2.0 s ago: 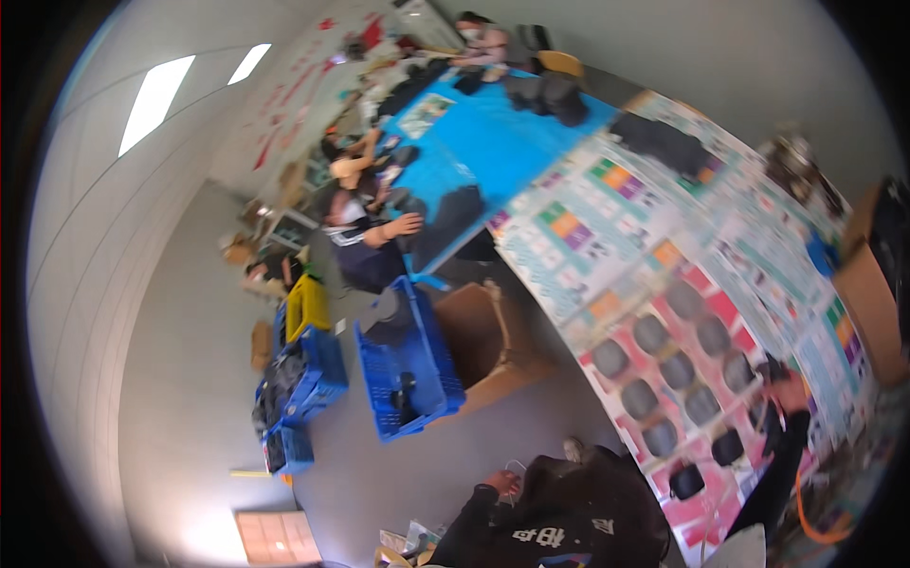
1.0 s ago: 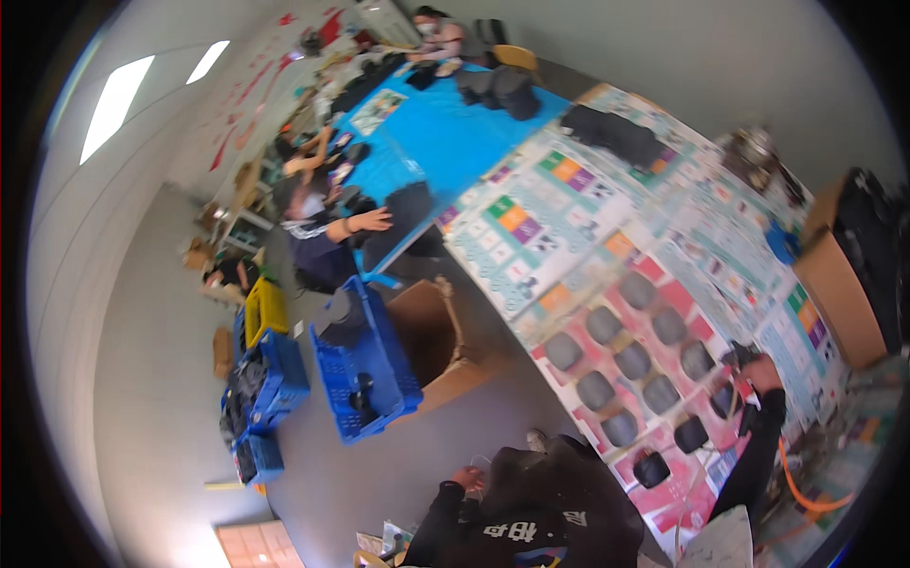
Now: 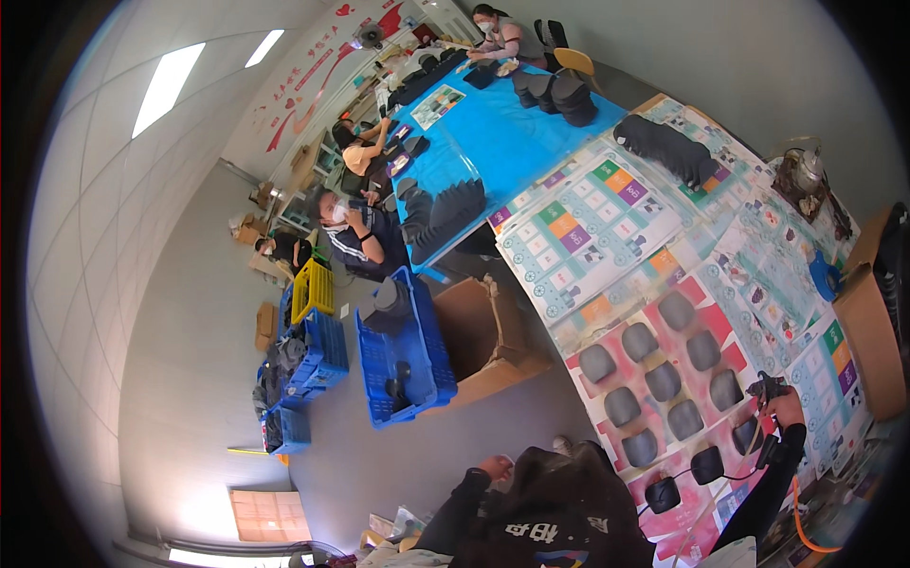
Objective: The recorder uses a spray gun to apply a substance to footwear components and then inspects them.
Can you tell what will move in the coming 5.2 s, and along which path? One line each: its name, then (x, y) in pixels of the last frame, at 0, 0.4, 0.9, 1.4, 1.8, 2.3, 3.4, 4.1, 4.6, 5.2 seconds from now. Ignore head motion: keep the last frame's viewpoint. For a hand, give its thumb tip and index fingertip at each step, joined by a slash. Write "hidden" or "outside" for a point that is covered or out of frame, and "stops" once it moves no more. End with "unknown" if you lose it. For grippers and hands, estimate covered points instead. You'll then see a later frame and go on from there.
left hand: (513, 458)/(512, 464) (512, 459)/(512, 465) (513, 459)/(514, 466) (515, 461)/(517, 465) (516, 459)/(517, 466) (517, 459)/(518, 466) (517, 459)/(517, 466) (495, 411)/(496, 414) (493, 401)/(500, 398) (498, 399)/(510, 392)

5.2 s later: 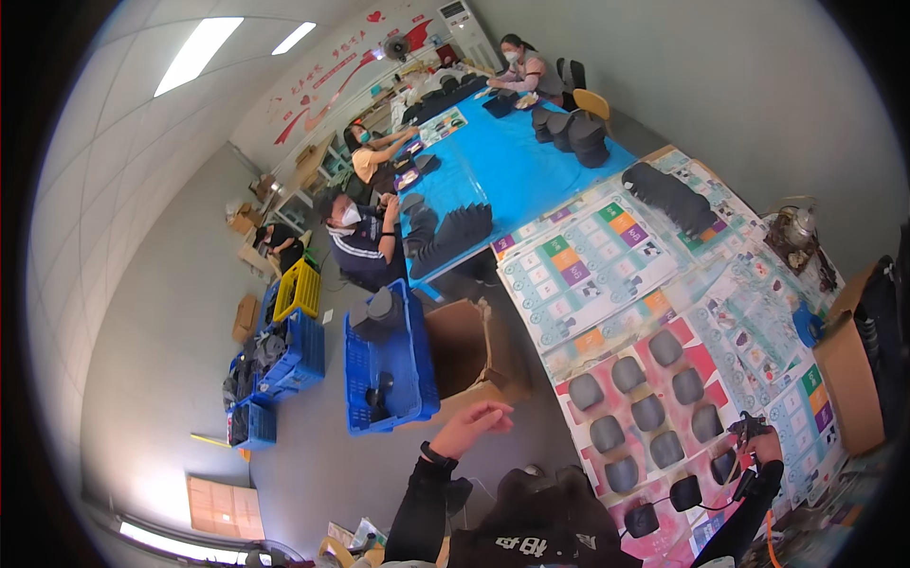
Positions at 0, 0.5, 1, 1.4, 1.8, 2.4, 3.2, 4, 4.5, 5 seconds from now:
black spray gun with orange hose: (748, 427) (741, 431) (746, 419) (744, 413) (743, 413) (743, 421) (742, 428) (738, 423) (732, 450) (701, 547)
left hand: (497, 412)/(508, 407) (486, 404)/(498, 392) (555, 442)/(640, 408) (571, 414)/(582, 416) (495, 421)/(501, 424) (468, 453)/(471, 458) (468, 453)/(471, 458) (464, 461)/(465, 465) (460, 459)/(464, 464) (479, 454)/(487, 458)
right hand: (749, 443)/(751, 431) (739, 446)/(740, 451) (745, 442)/(745, 433) (746, 430)/(747, 437) (745, 432)/(746, 436) (746, 439)/(746, 445) (743, 447)/(742, 446) (741, 438)/(740, 443) (735, 468)/(735, 469) (687, 560)/(704, 550)

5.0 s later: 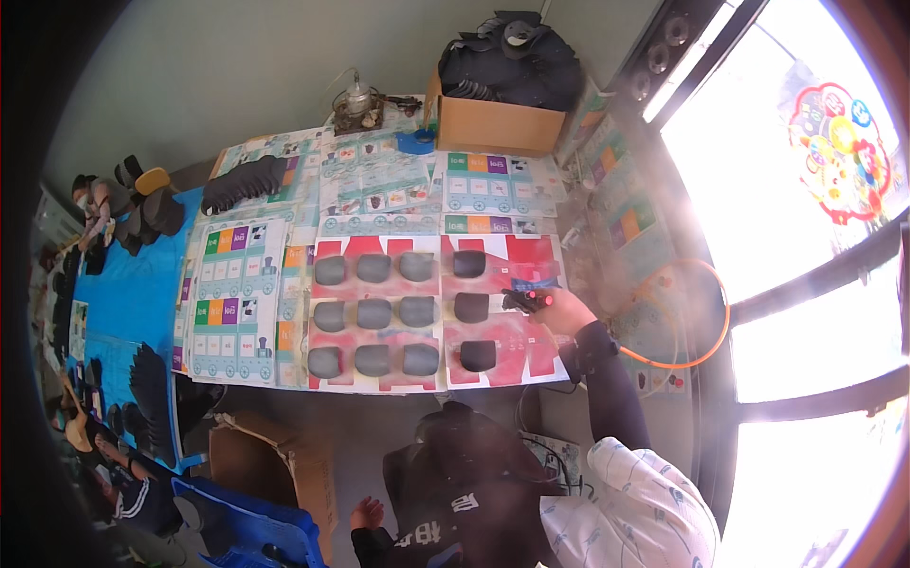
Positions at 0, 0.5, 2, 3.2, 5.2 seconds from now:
black spray gun with orange hose: (526, 298) (510, 267) (489, 267) (503, 262) (483, 262)
left hand: (362, 492)/(370, 486) (400, 514)/(398, 506) (394, 497)/(400, 496) (393, 495)/(396, 492) (401, 507)/(406, 507)
right hand: (534, 313)/(532, 296) (514, 271)/(508, 262) (497, 268)/(490, 262) (511, 263)/(506, 259) (488, 263)/(482, 258)

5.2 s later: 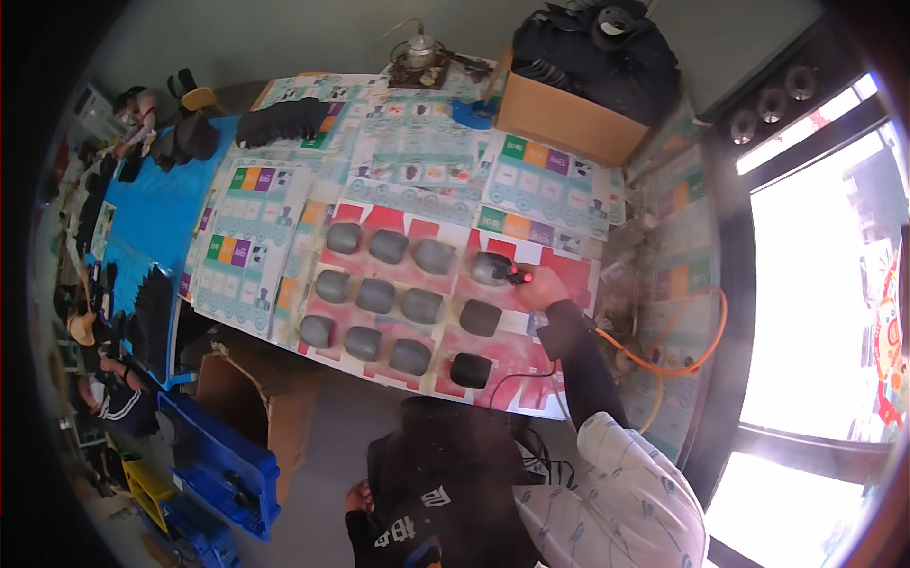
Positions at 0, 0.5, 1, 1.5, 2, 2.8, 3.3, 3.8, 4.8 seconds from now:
black spray gun with orange hose: (519, 275) (552, 267) (544, 268) (535, 269) (539, 271) (554, 256) (546, 245) (545, 257) (512, 238)
left hand: (364, 477)/(368, 478) (249, 473)/(224, 460) outside outside (324, 455)/(336, 454) (357, 459)/(361, 460) (354, 455)/(359, 452) (253, 496)/(258, 465) (364, 473)/(367, 469)
right hand: (524, 279)/(521, 269) (554, 282)/(550, 269) (551, 285)/(547, 275) (536, 285)/(543, 272) (545, 285)/(543, 276) (566, 267)/(565, 263) (558, 260)/(555, 242) (548, 260)/(548, 259) (533, 246)/(533, 246)

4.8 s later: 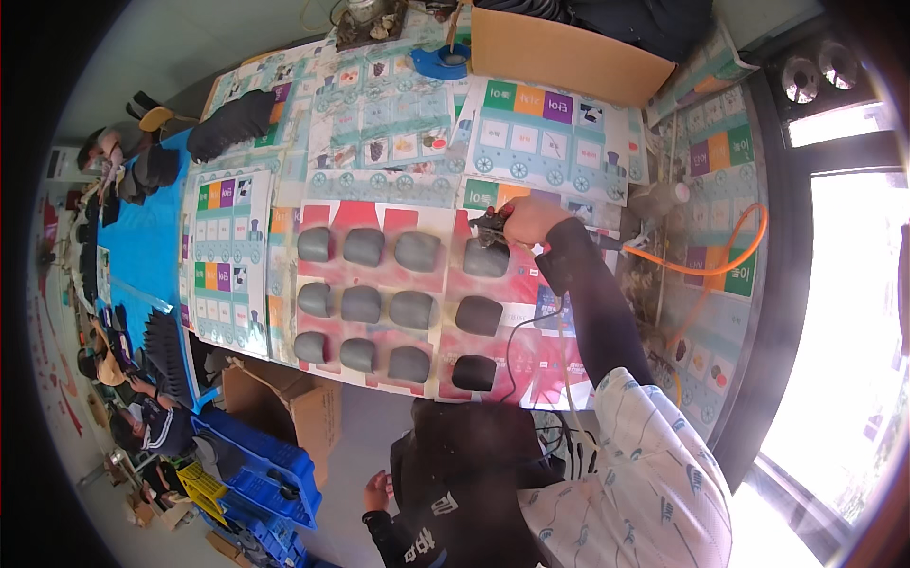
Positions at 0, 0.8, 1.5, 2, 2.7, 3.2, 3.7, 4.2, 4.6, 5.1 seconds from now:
black spray gun with orange hose: (489, 224) (507, 219) (520, 223) (507, 225) (517, 224) (513, 280) (520, 372) (523, 377) (532, 367) (514, 379)
left hand: (381, 471)/(384, 466) (383, 470)/(386, 464) (392, 469)/(393, 464) (393, 471)/(395, 464) (396, 477)/(400, 468) (375, 472)/(381, 468) outside (282, 557)/(283, 536) (349, 494)/(343, 483) (330, 483)/(322, 471)
right hand: (515, 233)/(517, 229) (526, 229)/(529, 226) (543, 238)/(547, 236) (528, 239)/(532, 241) (536, 237)/(540, 236) (533, 297)/(525, 295) (531, 390)/(522, 377) (534, 393)/(525, 378) (538, 384)/(535, 372) (523, 399)/(519, 383)

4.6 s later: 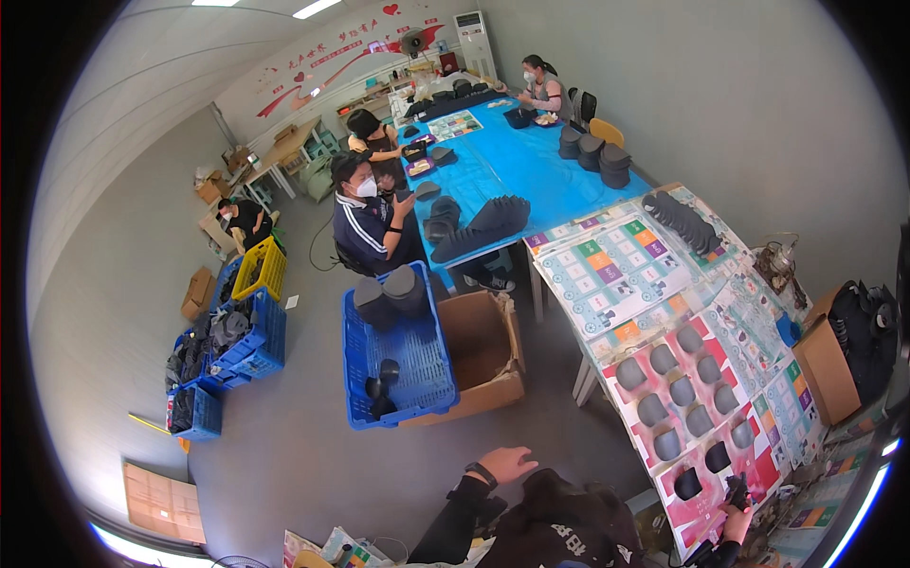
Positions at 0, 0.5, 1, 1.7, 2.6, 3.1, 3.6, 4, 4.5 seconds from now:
left hand: (535, 462)/(526, 452) (544, 440)/(535, 427) (547, 429)/(537, 415) (421, 362)/(373, 332) unknown
right hand: (726, 506)/(733, 496) (729, 499)/(733, 490) (726, 488)/(732, 480) (727, 490)/(734, 481) (732, 495)/(747, 478) (732, 500)/(735, 493) (733, 486)/(736, 480) stops

